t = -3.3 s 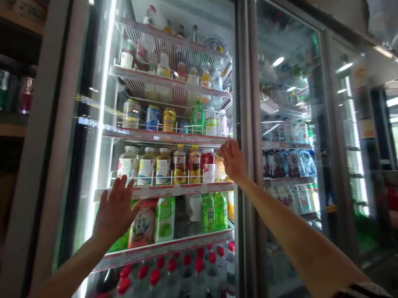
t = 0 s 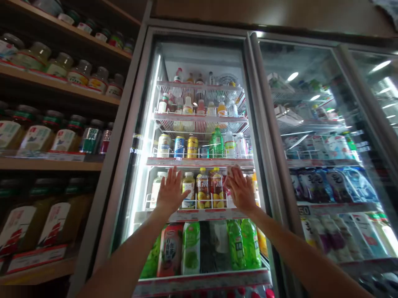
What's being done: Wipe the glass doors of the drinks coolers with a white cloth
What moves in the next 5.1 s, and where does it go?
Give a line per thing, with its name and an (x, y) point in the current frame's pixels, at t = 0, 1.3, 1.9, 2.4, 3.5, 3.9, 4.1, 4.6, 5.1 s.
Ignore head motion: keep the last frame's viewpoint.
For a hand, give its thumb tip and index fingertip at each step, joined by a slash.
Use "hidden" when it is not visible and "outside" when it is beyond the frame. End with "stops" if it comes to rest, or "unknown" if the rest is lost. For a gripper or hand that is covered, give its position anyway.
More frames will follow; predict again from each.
white cloth: (231, 176) (217, 185) (239, 174) (222, 172) (199, 175) (200, 185) (207, 187) (189, 179) (187, 180)
left hand: (188, 189)/(181, 172) (182, 198)/(171, 180) (175, 207)/(165, 187) (171, 208)/(159, 189) (169, 209)/(160, 190) (178, 204)/(179, 186) (203, 199)/(204, 184) (192, 187)/(191, 173) (189, 188)/(192, 175)
right hand: (236, 185)/(230, 174) (220, 195)/(214, 184) (231, 182)/(233, 168) (219, 181)/(219, 166) (200, 188)/(193, 175) (203, 200)/(195, 187) (210, 199)/(214, 181) (235, 207)/(233, 192) (239, 204)/(240, 190)

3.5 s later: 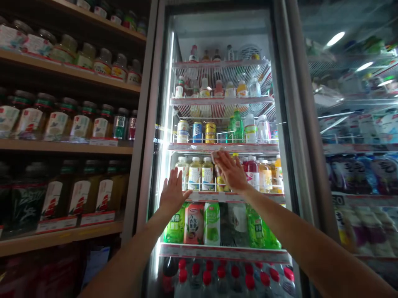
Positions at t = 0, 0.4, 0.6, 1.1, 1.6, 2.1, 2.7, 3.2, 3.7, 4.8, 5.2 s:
white cloth: (218, 158) (219, 167) (226, 169) (208, 162) (206, 163) (180, 157) (196, 160) (213, 166) (224, 174) (176, 174) (189, 179)
left hand: (190, 188)/(181, 171) (198, 183)/(199, 167) (223, 181)/(224, 166) (212, 169)/(210, 155) (208, 170)/(211, 158) (190, 164)/(186, 153) (204, 170)/(197, 157) (216, 177)/(216, 163) (222, 184)/(223, 170) (191, 181)/(185, 168) (202, 190)/(201, 176)
right hand: (219, 170)/(212, 157) (222, 182)/(215, 168) (229, 181)/(234, 164) (254, 190)/(253, 175) (259, 187)/(262, 173) stops

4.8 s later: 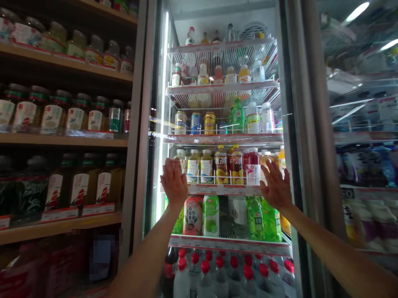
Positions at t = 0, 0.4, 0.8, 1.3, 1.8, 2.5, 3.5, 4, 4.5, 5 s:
white cloth: (172, 166) (186, 172) (204, 170) (189, 164) (176, 168) (204, 179) (184, 176) (171, 187) (171, 188) (197, 187)
left hand: (188, 174)/(181, 160) (199, 183)/(198, 168) (208, 182)/(210, 168) (201, 174)/(199, 160) (193, 177)/(187, 164) (206, 192)/(209, 178) (194, 188)/(194, 173) (181, 199)/(180, 185) (181, 201)/(178, 186) (196, 199)/(199, 185)
right hand: (260, 180)/(262, 164) (260, 180)/(262, 164) (261, 180)/(262, 164) (260, 180)/(262, 165) (261, 180)/(262, 165) (261, 180)/(262, 165) (261, 180)/(263, 165) (252, 191)/(249, 176) stops

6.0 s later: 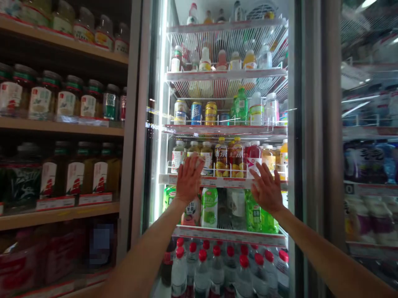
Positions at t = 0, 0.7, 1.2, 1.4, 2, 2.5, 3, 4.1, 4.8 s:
white cloth: (195, 163) (202, 160) (214, 160) (177, 148) (207, 156) (243, 143) (236, 151) (284, 161) (244, 169)
left hand: (200, 174)/(204, 161) (203, 170)/(206, 157) (212, 173)/(217, 159) (188, 158)/(186, 144) (207, 165)/(198, 150) (188, 178)/(179, 163) (188, 178)/(178, 162) (189, 179)/(179, 163) (189, 188)/(179, 171)
right hand: (252, 183)/(250, 169) (252, 183)/(250, 168) (253, 183)/(250, 168) (252, 183)/(250, 168) (220, 175)/(214, 158) (242, 148)/(241, 134) (236, 163)/(232, 150) (272, 168)/(271, 157) (241, 182)/(236, 169)

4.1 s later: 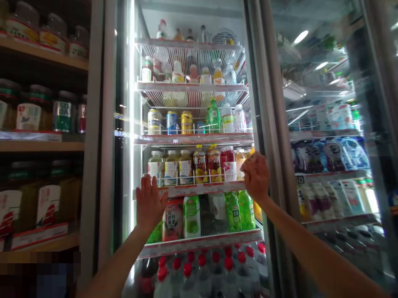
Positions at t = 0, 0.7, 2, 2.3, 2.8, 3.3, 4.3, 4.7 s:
white cloth: (251, 165) (220, 175) (240, 181) (230, 191) (226, 203) (253, 219) (201, 195) (181, 206)
left hand: (166, 193)/(153, 177) (166, 203)/(154, 186) (166, 207)/(155, 190) (170, 216)/(165, 197) (178, 226)/(173, 208) (179, 233)/(178, 215) (163, 232)/(161, 214) (145, 236)/(144, 216)
right hand: (242, 172)/(241, 162) (218, 188)/(212, 176) (234, 195)/(228, 183) (231, 204)/(223, 193) (230, 215)/(220, 204) (251, 231)/(246, 216) (202, 218)/(192, 207) (188, 225)/(173, 216)

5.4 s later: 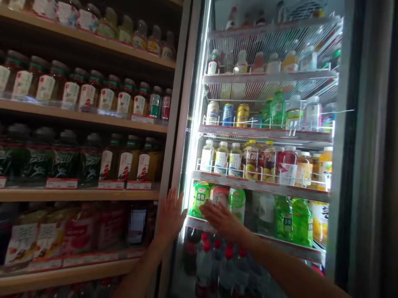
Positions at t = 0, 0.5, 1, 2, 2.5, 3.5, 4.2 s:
white cloth: (205, 208) (189, 205) (190, 190) (267, 147) (290, 159) (287, 155) (315, 131)
left hand: (184, 208)/(183, 192) (171, 207)/(169, 191) (175, 199)/(174, 183) (220, 170)/(217, 155) unknown
right hand: (213, 218)/(201, 209) (195, 217)/(183, 208) (195, 201)/(185, 195) (261, 164)/(256, 154) (284, 173)/(275, 161) (287, 169)/(278, 156) (300, 145)/(305, 127)

